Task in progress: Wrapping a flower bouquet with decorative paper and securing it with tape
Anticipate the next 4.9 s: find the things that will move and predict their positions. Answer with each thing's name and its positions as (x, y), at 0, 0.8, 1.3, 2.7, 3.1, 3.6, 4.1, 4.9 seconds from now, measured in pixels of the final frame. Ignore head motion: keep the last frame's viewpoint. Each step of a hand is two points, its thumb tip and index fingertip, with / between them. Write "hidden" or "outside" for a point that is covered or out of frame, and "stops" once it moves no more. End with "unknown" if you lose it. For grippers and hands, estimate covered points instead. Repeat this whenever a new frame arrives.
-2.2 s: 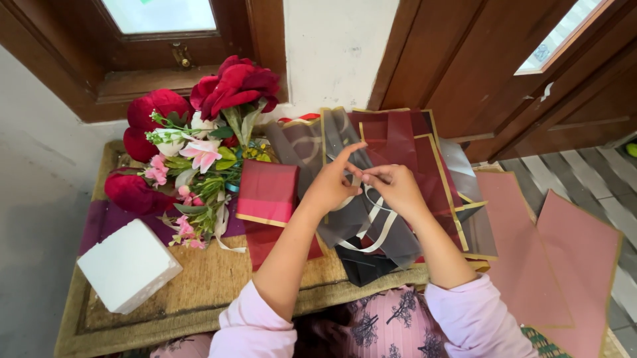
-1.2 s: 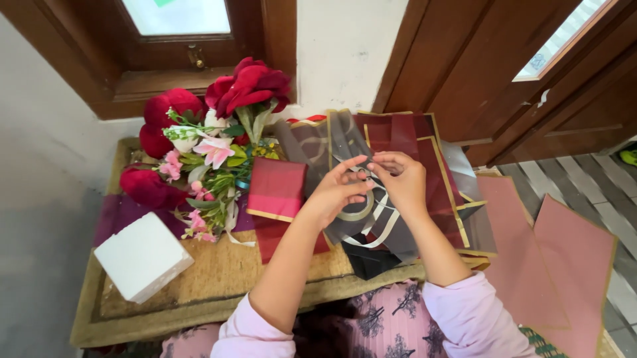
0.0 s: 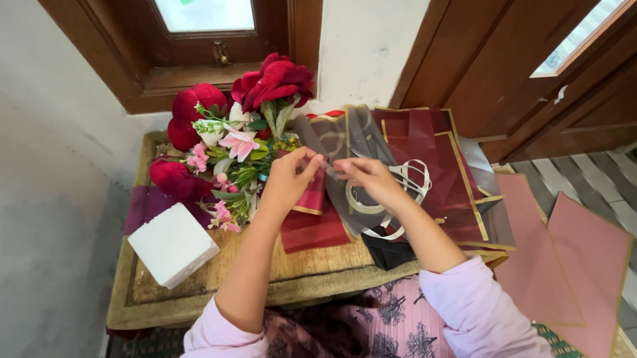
block wrapped in red paper with gold trim: (307, 189) (300, 182) (304, 180) (359, 160) (358, 160) (357, 164) (345, 179) (339, 183)
gray translucent wrapping sheet with gold trim: (330, 146) (330, 146) (330, 146) (330, 146) (334, 162) (330, 159) (325, 154) (322, 152)
strip of clear tape: (329, 167) (341, 176) hidden hidden hidden hidden hidden hidden
left hand: (321, 158)/(321, 164) (292, 157)/(282, 156) (324, 197)/(286, 151) (330, 182)/(303, 149) (345, 199)/(336, 201) (317, 191)/(316, 197) (320, 192)/(324, 196) (334, 194)/(303, 176)
right hand: (341, 164)/(334, 162) (347, 179)/(345, 177) (374, 182)/(369, 161) (365, 166)/(394, 139) (362, 167)/(411, 147) (359, 166)/(404, 170) (349, 182)/(389, 187) (335, 199)/(376, 177)

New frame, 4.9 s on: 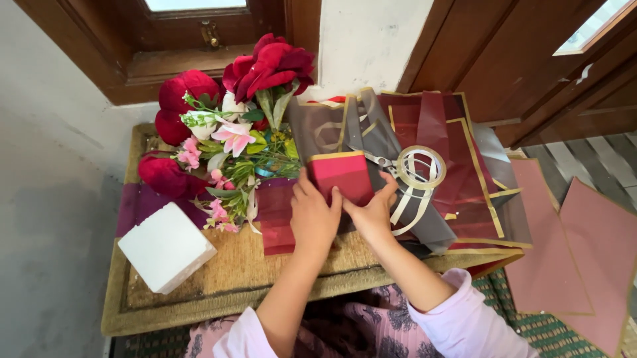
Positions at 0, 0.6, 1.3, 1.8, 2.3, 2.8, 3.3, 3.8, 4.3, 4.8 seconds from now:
block wrapped in red paper with gold trim: (341, 179) (341, 182) (336, 183) (336, 191) (336, 193) (340, 193) (328, 192) (326, 193) (331, 192) (339, 193)
left hand: (336, 190)/(303, 171) (334, 186)/(339, 162) (363, 215)/(352, 185) (339, 224)/(352, 193) (339, 228)/(352, 200) (341, 224)/(353, 199) (357, 235)/(349, 198) (352, 203)/(348, 199) (330, 207)/(304, 184) (339, 210)/(310, 195)
right hand: (338, 196)/(382, 172) (366, 179)/(388, 163) (369, 187)/(390, 161) (361, 189)/(387, 166) (367, 185)/(381, 166) (358, 186)/(382, 167) (350, 193)/(371, 170) (364, 193)/(372, 169) (346, 186)/(368, 170) (353, 183)/(372, 161)

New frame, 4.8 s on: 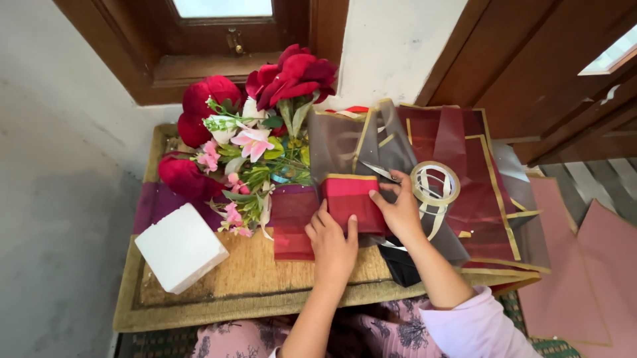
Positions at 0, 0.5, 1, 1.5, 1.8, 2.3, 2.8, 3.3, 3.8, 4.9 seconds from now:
block wrapped in red paper with gold trim: (353, 203) (356, 185) (361, 184) (358, 180) (353, 193) (350, 188) (354, 188) (357, 188) (354, 180) (346, 193)
gray translucent wrapping sheet with gold trim: (344, 158) (348, 148) (344, 149) (340, 147) (342, 153) (343, 153) (345, 151) (346, 149) (354, 143) (347, 149)
left hand: (353, 220)/(324, 203) (350, 199)/(330, 187) (336, 192)/(339, 180) (327, 198)/(332, 188) (326, 195)/(330, 182) (352, 197)/(328, 189) (345, 200)/(327, 190) (342, 199)/(326, 190) (338, 198)/(327, 187) (340, 191)/(310, 190)
right hand: (368, 194)/(389, 173) (365, 184)/(390, 160) (340, 198)/(391, 159) (337, 205)/(374, 154) (339, 215)/(370, 162) (339, 212)/(369, 160) (347, 213)/(385, 162) (344, 206)/(387, 163) (341, 204)/(382, 160) (349, 180)/(380, 177)

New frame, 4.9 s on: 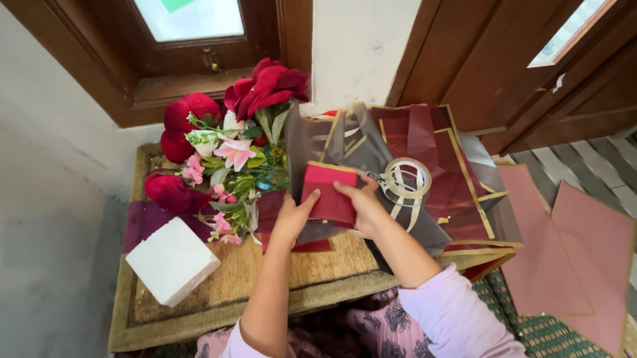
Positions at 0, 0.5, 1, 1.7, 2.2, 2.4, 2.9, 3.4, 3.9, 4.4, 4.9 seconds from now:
block wrapped in red paper with gold trim: (329, 193) (335, 173) (356, 186) (349, 187) (346, 186) (347, 187) stops
gray translucent wrapping sheet with gold trim: (325, 152) (320, 129) (350, 147) (341, 144) stops
left hand: (323, 191)/(295, 194) (323, 173)/(304, 160) (347, 188)/(334, 177) (323, 183)/(323, 180) (343, 181)/(323, 182) (345, 183)/(327, 180) (337, 186)/(325, 180) (336, 194)/(316, 189) (338, 195)/(321, 198) (340, 190)/(330, 198) (340, 191)/(332, 198)
right hand: (330, 180)/(360, 175) (342, 165)/(374, 143) (354, 177)/(386, 161) (360, 177)/(376, 158) (364, 173)/(379, 154) (361, 177)/(379, 155) (358, 179)/(379, 152) (357, 184)/(378, 150) (357, 183)/(382, 152) (358, 182)/(387, 156) (357, 185)/(388, 158)

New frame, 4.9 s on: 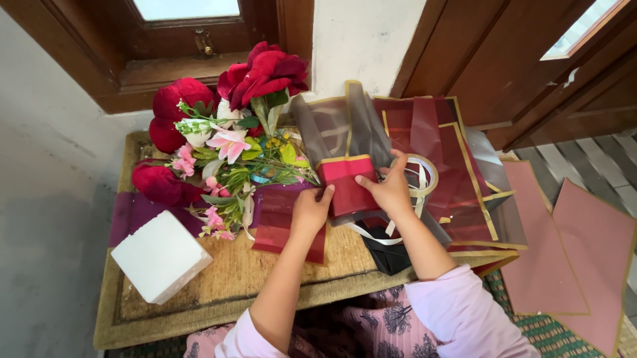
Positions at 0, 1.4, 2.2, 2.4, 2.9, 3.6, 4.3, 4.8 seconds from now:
block wrapped in red paper with gold trim: (350, 184) (345, 189) (347, 199) (349, 202) (353, 204) (359, 206) (373, 213) (379, 215)
gray translucent wrapping sheet with gold trim: (340, 140) (357, 146) (356, 137) (359, 136) (364, 138) (370, 135) (391, 142) (390, 144)
left hand: (338, 186)/(330, 193) (360, 214)/(337, 187) (347, 208)/(309, 207) (347, 206)/(312, 208) (347, 205)/(317, 206) (358, 208)/(321, 204) (367, 213)/(335, 206) (379, 213)/(343, 204)
right hand: (357, 179)/(390, 152) (348, 195)/(373, 137) (344, 194)/(300, 170) (348, 193)/(297, 174) (356, 192)/(300, 180) (363, 195)/(311, 186) (376, 200)/(333, 191) (378, 195)/(336, 195)

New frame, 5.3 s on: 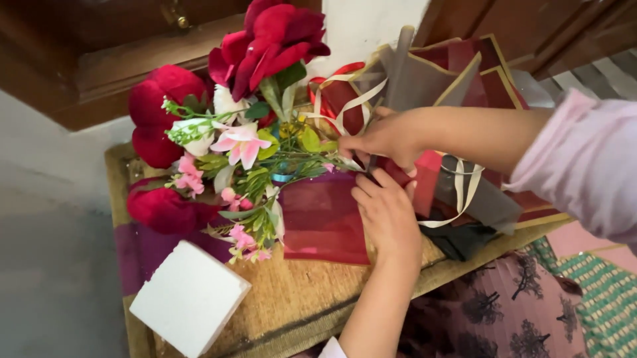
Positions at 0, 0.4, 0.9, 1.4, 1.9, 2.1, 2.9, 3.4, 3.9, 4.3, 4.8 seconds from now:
block wrapped in red paper with gold trim: (416, 179) (427, 168) (428, 166) (428, 164) (443, 164) (444, 167) (445, 173) (448, 173) (451, 165) (450, 163) (451, 156)
gray translucent wrapping sheet with gold trim: (426, 95) (465, 96) (470, 94) (475, 91) (482, 98) (485, 98) (486, 91) (499, 92) (475, 129) (483, 125) (490, 129)
left hand: (416, 187)/(372, 172) (435, 186)/(403, 166) (427, 177)/(399, 157) (423, 173)/(402, 149) (445, 180)/(425, 159) (444, 182)/(426, 159) (431, 176)/(418, 160) (438, 185)/(430, 172) (440, 188)/(434, 173) (439, 188)/(433, 174) (438, 173)/(433, 173)
right hand: (419, 170)/(354, 160) (438, 185)/(407, 144) (432, 173)/(406, 133) (429, 169)/(408, 131) (436, 178)/(432, 137) (436, 179)/(440, 139) (420, 144)/(423, 145) (435, 145)/(441, 144) (443, 154)/(446, 148) (444, 159)/(443, 150) (434, 154)/(433, 145)

